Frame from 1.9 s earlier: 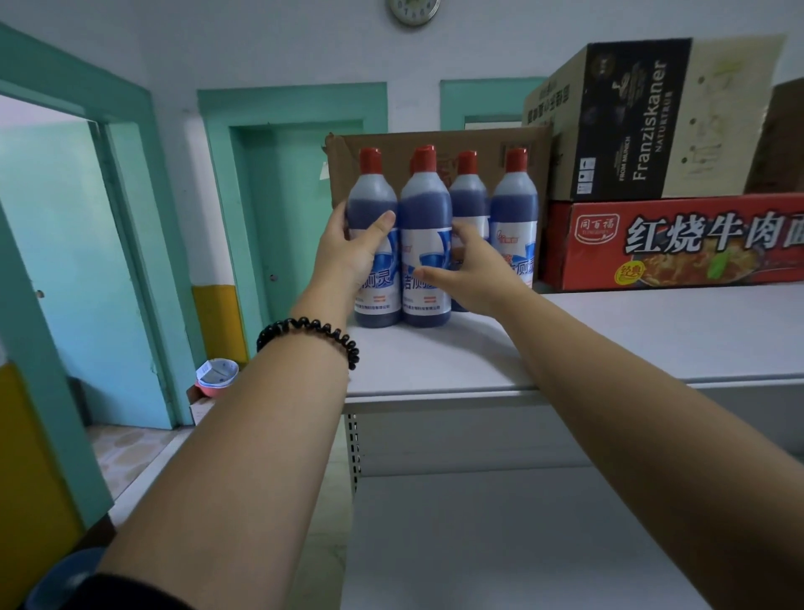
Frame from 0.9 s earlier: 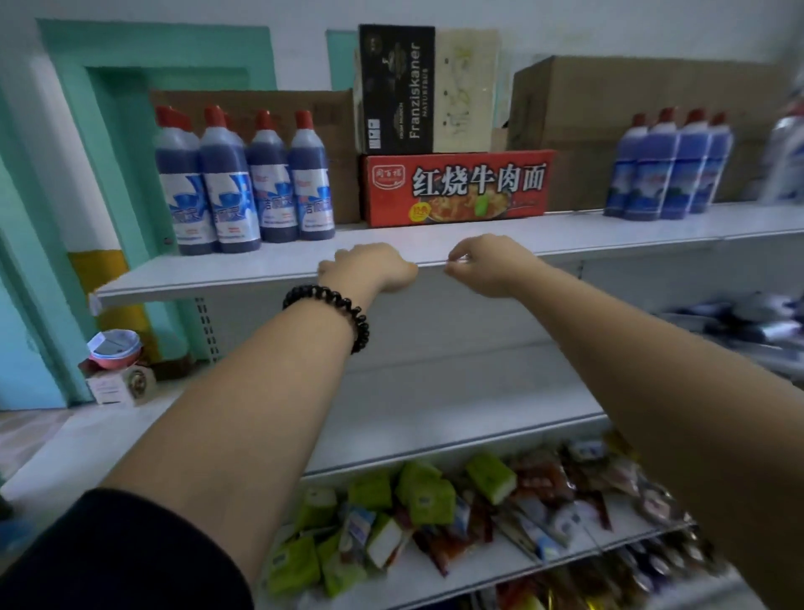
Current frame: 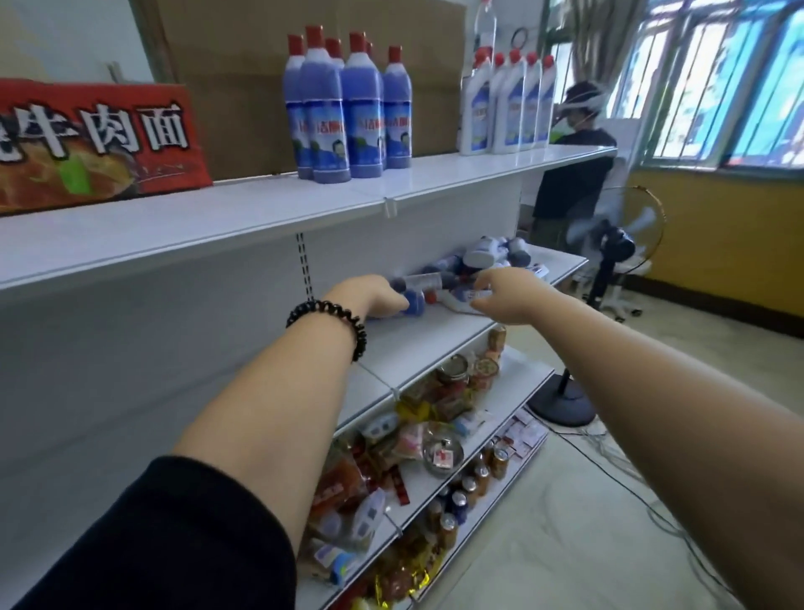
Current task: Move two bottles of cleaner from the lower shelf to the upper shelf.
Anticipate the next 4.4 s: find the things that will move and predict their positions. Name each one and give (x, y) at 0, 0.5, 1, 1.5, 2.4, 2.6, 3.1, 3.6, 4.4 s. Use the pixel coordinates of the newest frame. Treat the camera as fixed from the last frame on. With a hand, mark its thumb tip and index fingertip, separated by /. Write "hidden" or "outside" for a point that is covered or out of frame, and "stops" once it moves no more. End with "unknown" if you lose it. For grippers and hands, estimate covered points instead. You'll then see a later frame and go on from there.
purple cleaner bottle with cartoon label: (410, 303) (410, 303) (397, 303) (395, 306) (453, 307) (480, 284) (519, 168) (495, 103) (408, 112)
white angled-neck cleaner bottle: (457, 301) (457, 301) (480, 301) (472, 305) (510, 282) (529, 262) (574, 152) (544, 97) (469, 97)
left hand: (404, 303)/(390, 306) (415, 286)/(402, 294) (392, 283)/(395, 293) (397, 287)/(381, 306) (450, 273)/(461, 299) (489, 249)/(494, 275) (554, 126)/(527, 145) (532, 62)/(509, 88) (434, 82)/(391, 67)
right hand: (471, 298)/(476, 291) (480, 281)/(483, 277) (468, 304)/(461, 293) (461, 312)/(454, 292) (494, 265)/(501, 265) (516, 243)/(524, 244) (572, 127)/(569, 127) (543, 69)/(543, 73) (465, 76)/(469, 76)

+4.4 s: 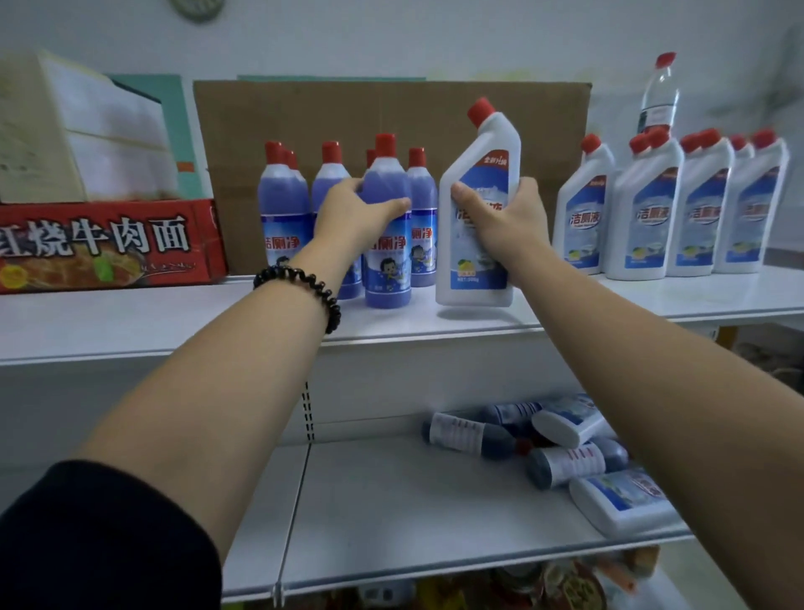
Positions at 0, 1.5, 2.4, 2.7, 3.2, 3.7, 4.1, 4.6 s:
white angled-neck cleaner bottle: (479, 211) (471, 215) (593, 252) (648, 230) (621, 214) (596, 213) stops
left hand: (409, 195)/(370, 178) (405, 216)/(371, 172) (486, 339)/(449, 348) (511, 316)/(477, 341) (552, 272)/(516, 283) (547, 283)/(511, 287) (540, 282)/(513, 282) (539, 283)/(511, 283)
right hand: (457, 185)/(492, 182) (449, 200)/(483, 188) (561, 226)/(617, 199) (622, 203)/(673, 181) (614, 194)/(641, 181) (586, 223)/(613, 200) (591, 227)/(617, 204) (589, 234)/(617, 205)

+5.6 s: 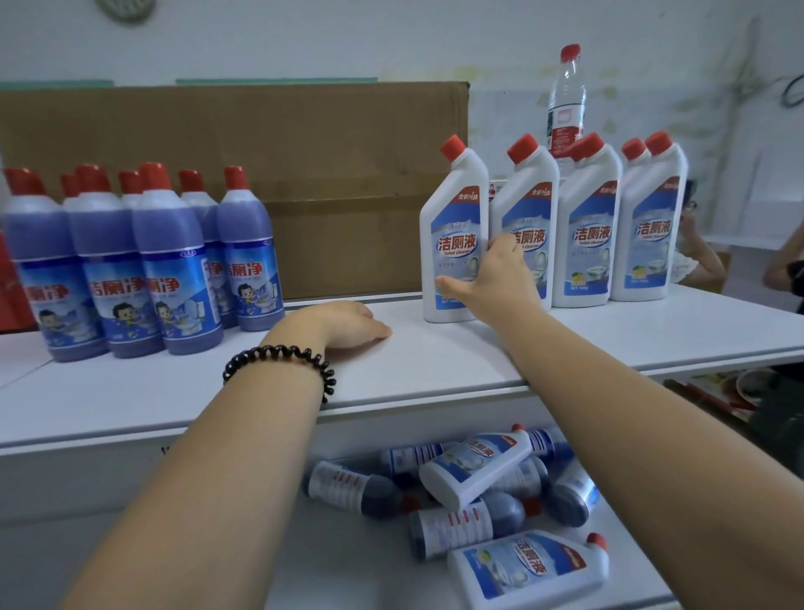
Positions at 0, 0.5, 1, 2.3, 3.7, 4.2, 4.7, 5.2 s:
white angled-neck cleaner bottle: (454, 236) (455, 235) (519, 237) stops
dark blue cleaner bottle with white label: (354, 489) (354, 489) (354, 489) (354, 489) (357, 498) (327, 503) (339, 571) (291, 606)
white angled-neck cleaner bottle: (475, 465) (475, 465) (475, 465) (475, 465) (474, 467) (489, 478) (450, 558) outside
left hand: (388, 324)/(373, 319) (388, 324)/(372, 323) (383, 335)/(367, 341) (322, 594)/(317, 546) (364, 522)/(359, 487) (359, 511)/(336, 487) (363, 517)/(365, 564) (325, 582)/(331, 546)
right hand: (438, 276)/(483, 244) (439, 273)/(494, 242) (445, 318)/(460, 317) (480, 573)/(474, 519) (470, 449)/(501, 456) (480, 457)/(511, 464) (432, 528)/(450, 521) (443, 588)/(463, 539)

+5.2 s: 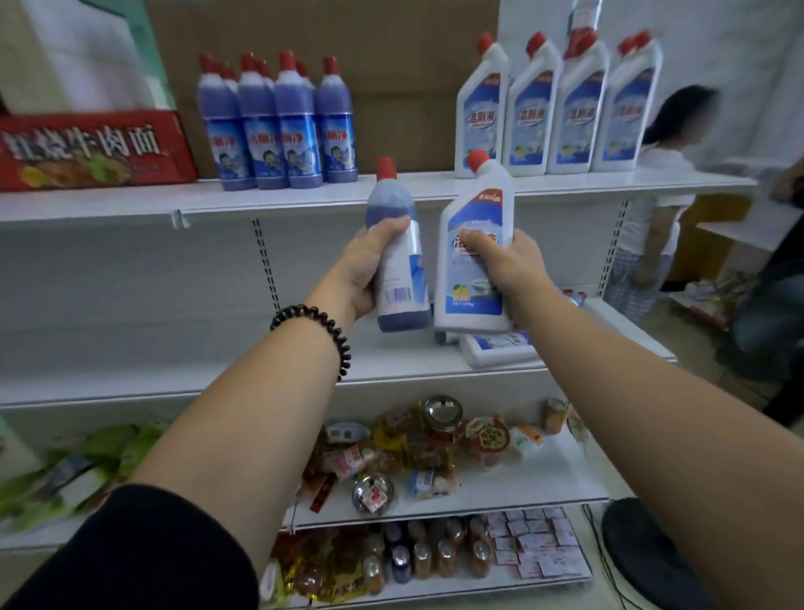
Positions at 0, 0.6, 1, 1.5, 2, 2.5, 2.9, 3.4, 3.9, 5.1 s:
dark blue cleaner bottle with white label: (397, 252) (433, 167) (503, 113) (559, 121) (560, 120) (561, 119) (559, 120) (557, 119) (526, 119) outside
white angled-neck cleaner bottle: (475, 249) (530, 144) (577, 97) (641, 106) (642, 106) (642, 108) (641, 108) (644, 106) (649, 101) hidden
left hand: (416, 226)/(412, 237) (444, 127)/(446, 143) (531, 77)/(516, 85) (577, 88)/(576, 92) (586, 92)/(562, 93) (587, 92)/(564, 94) (588, 90)/(561, 96) (590, 87)/(563, 92) (555, 85)/(535, 90) outside
right hand: (462, 238)/(472, 237) (508, 132)/(529, 132) (555, 92)/(572, 82) (621, 106)/(632, 98) (629, 108)/(657, 91) (631, 110)/(653, 93) (629, 110)/(650, 94) (632, 109)/(663, 96) (586, 145)/(613, 113) (42, 225)/(44, 198)

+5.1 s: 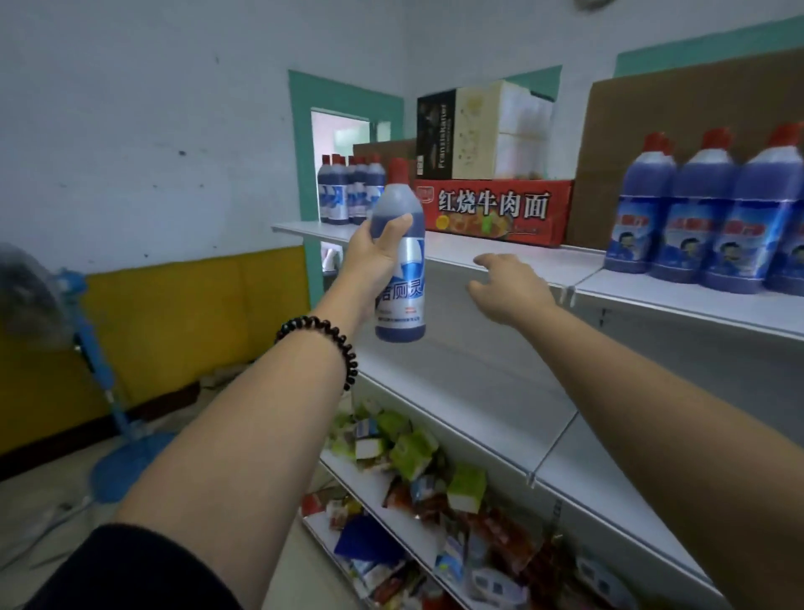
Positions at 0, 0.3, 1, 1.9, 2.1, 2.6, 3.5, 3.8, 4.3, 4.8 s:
dark blue cleaner bottle with white label: (398, 257) (322, 238) (325, 191) (361, 192) (360, 192) (352, 191) (352, 191) hidden hidden hidden
left hand: (417, 216)/(408, 225) (328, 209)/(326, 215) (323, 171)/(324, 179) (356, 180)/(351, 174) (353, 180)/(352, 174) (343, 197)/(343, 190) (425, 309)/(448, 303) (485, 373)/(504, 371) (689, 456)/(706, 453) outside
right hand: (472, 280)/(477, 255) (389, 249)/(393, 232) (367, 215)/(375, 211) (386, 215)/(402, 216) (388, 220)/(403, 221) (375, 229)/(392, 224) (459, 325)/(492, 317) (526, 414)/(568, 413) outside outside

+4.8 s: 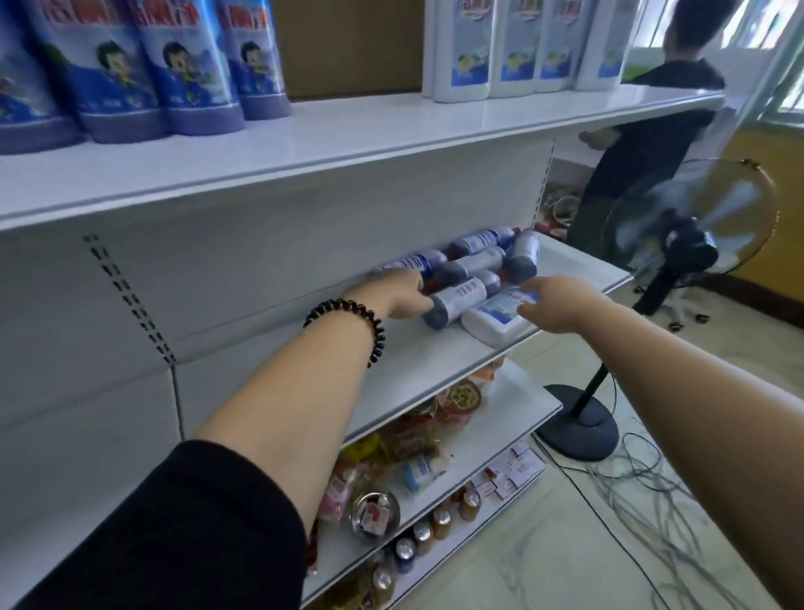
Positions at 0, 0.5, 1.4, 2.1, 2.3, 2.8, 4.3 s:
dark blue cleaner bottle with white label: (460, 299) (467, 296) (465, 293) (521, 293) (545, 260) (560, 60) (533, 5)
white angled-neck cleaner bottle: (502, 316) (500, 318) (508, 312) (586, 309) (637, 272) (689, 68) outside
left hand: (434, 304)/(421, 300) (473, 285)/(452, 297) (479, 289)/(450, 298) (539, 264)/(536, 294) (598, 244)/(537, 245) outside/(584, 32) outside
right hand: (520, 307)/(524, 292) (519, 290)/(526, 284) (514, 287)/(532, 292) (593, 256)/(587, 273) (643, 215)/(642, 228) outside outside

